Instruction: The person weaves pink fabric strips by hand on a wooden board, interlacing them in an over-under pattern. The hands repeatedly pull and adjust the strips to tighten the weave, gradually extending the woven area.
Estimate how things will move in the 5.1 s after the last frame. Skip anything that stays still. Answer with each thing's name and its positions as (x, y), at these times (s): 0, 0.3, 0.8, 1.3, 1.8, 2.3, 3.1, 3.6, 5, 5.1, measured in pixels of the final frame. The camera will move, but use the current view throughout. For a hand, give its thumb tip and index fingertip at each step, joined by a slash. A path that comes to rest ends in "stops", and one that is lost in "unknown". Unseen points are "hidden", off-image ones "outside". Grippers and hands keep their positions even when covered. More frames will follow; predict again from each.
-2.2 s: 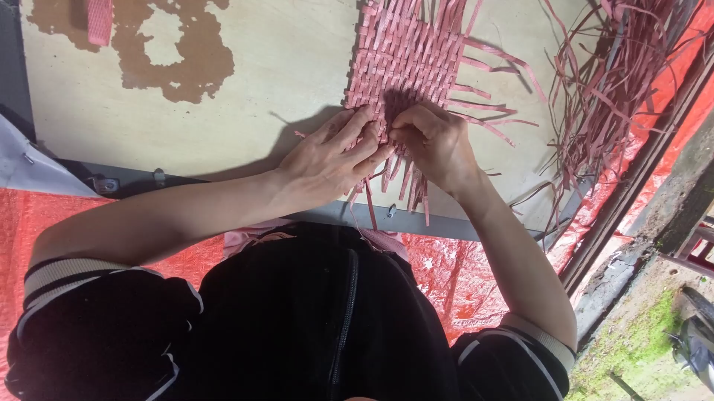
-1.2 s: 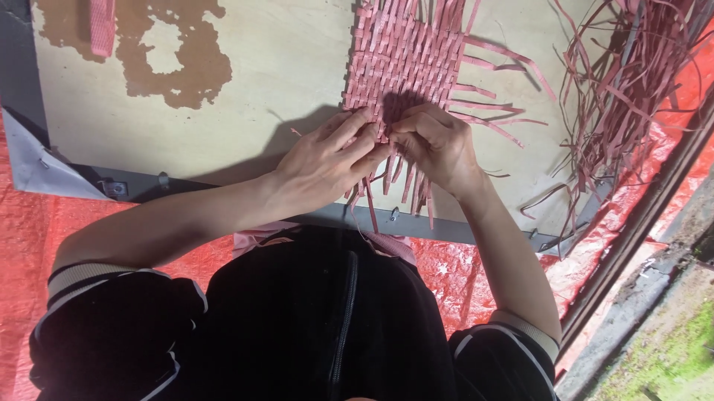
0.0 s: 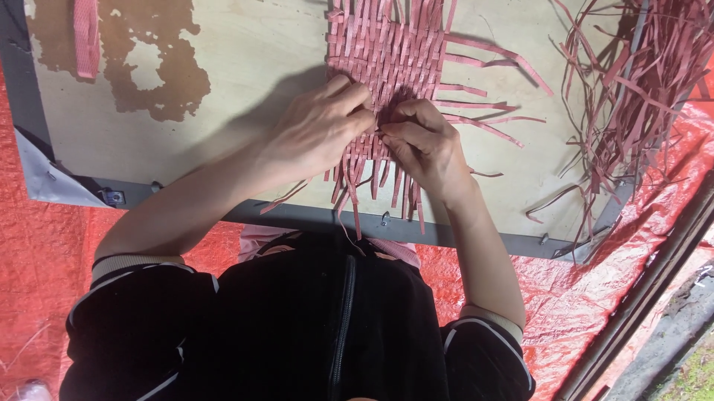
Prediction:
left hand: (347, 127)/(358, 123) (356, 149)/(360, 133) (367, 133)/(359, 133) (332, 121)/(358, 123) (341, 125)/(353, 123) (345, 130)/(351, 127) (339, 133)/(363, 123) (342, 151)/(359, 129) (347, 128)/(389, 136) (351, 111)/(387, 137)
right hand: (388, 135)/(384, 131) (385, 136)/(383, 135) (458, 112)/(451, 98) (388, 143)/(386, 133) (381, 138)/(377, 132) (377, 145)/(375, 136) (380, 137)/(380, 131) stops

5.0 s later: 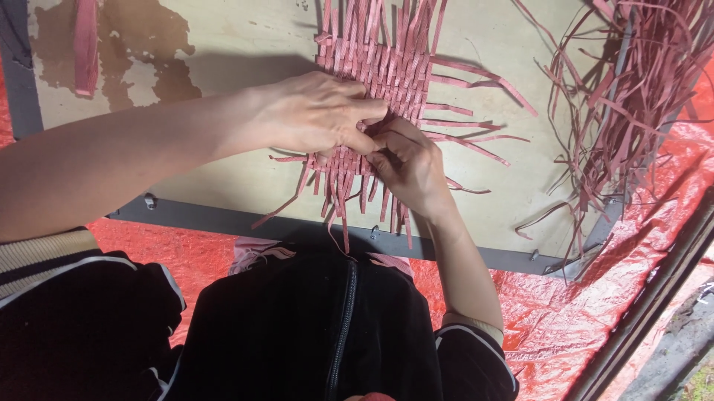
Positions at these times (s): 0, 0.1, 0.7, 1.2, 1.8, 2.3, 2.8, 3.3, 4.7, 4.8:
left hand: (337, 144)/(378, 153) (341, 128)/(377, 154) (339, 137)/(376, 153) (332, 132)/(370, 151) (332, 151)/(364, 154) (326, 164)/(359, 135) (321, 157)/(345, 137) (324, 177)/(341, 145) (325, 173)/(338, 137) (324, 172)/(339, 138)
right hand: (369, 149)/(372, 146) (373, 152)/(371, 148) (372, 152)/(366, 144) (374, 158)/(369, 149) (365, 145)/(361, 140) (378, 154)/(374, 162) (370, 148)/(366, 146) (374, 150)/(368, 152) (359, 146)/(360, 153) (360, 145)/(359, 154)

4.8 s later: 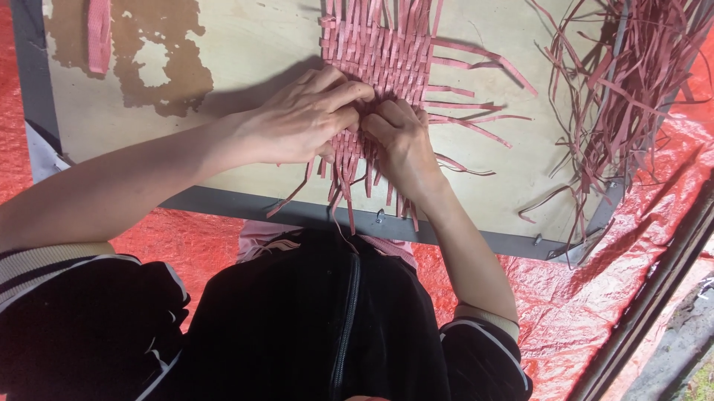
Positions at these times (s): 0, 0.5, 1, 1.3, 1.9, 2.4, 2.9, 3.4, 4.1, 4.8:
left hand: (330, 154)/(344, 120) (331, 154)/(346, 122) (329, 148)/(342, 125) (330, 151)/(342, 123) (329, 138)/(340, 126) (331, 155)/(340, 129) (331, 150)/(338, 127) (335, 159)/(350, 127) (319, 152)/(360, 133) (320, 149)/(349, 136)
right hand: (365, 125)/(364, 133) (373, 129)/(368, 127) (369, 131)/(363, 133) (375, 128)/(365, 133) (376, 125)/(375, 138) (382, 125)/(371, 130) (375, 128)/(370, 135) (376, 131)/(369, 129) (375, 135)/(376, 136) (366, 138)/(375, 128)

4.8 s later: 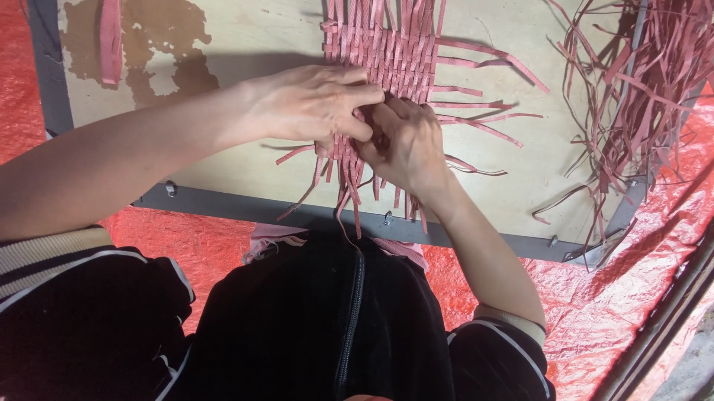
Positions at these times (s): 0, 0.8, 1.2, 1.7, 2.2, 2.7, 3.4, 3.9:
left hand: (326, 152)/(355, 138) (323, 159)/(356, 132) (317, 153)/(349, 125) (322, 153)/(345, 127) (327, 161)/(337, 147) (322, 161)/(342, 129) (319, 157)/(338, 132) (318, 152)/(347, 115)
right hand: (371, 140)/(380, 129) (370, 123)/(385, 135) (383, 136)/(373, 135) (386, 130)/(376, 139) (380, 127)/(373, 133) (368, 139)/(377, 126) (357, 136)/(386, 126) (359, 139)/(347, 136)

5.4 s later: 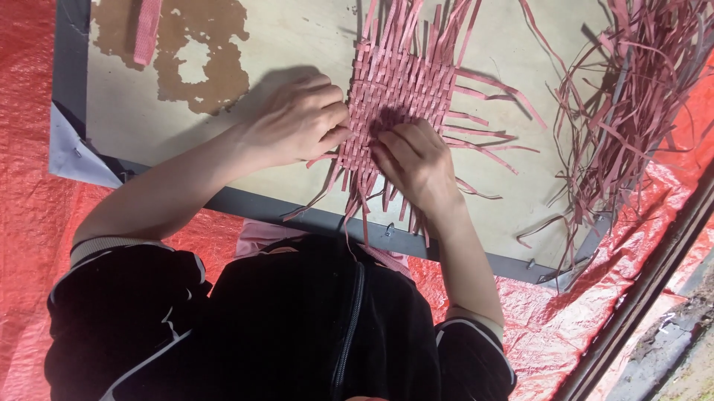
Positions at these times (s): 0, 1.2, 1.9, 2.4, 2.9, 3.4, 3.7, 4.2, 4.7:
left hand: (352, 125)/(335, 120) (343, 120)/(329, 124) (348, 129)/(332, 120) (323, 106)/(337, 121) (349, 118)/(344, 112) (356, 113)/(354, 112) (361, 118)/(356, 116) (359, 122)/(367, 117) (375, 132)/(366, 134)
right hand: (370, 147)/(380, 137) (383, 140)/(380, 133) (390, 129)/(387, 127) (385, 135)/(386, 133) (485, 123)/(478, 119) (483, 125)/(480, 123) (445, 141)/(454, 132) (411, 134)/(416, 139) (402, 128)/(402, 124)

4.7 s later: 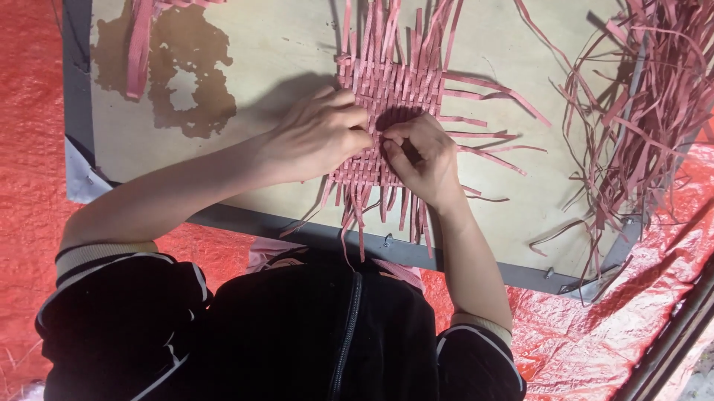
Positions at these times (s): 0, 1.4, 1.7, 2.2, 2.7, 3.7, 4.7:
left hand: (360, 144)/(352, 146) (331, 140)/(321, 140) (332, 140)/(320, 138) (330, 145)/(322, 141) (328, 144)/(318, 139) (331, 141)/(332, 145) (327, 137)/(343, 140)
right hand: (384, 140)/(384, 136) (376, 151)/(373, 148) (375, 150)/(372, 146) stops

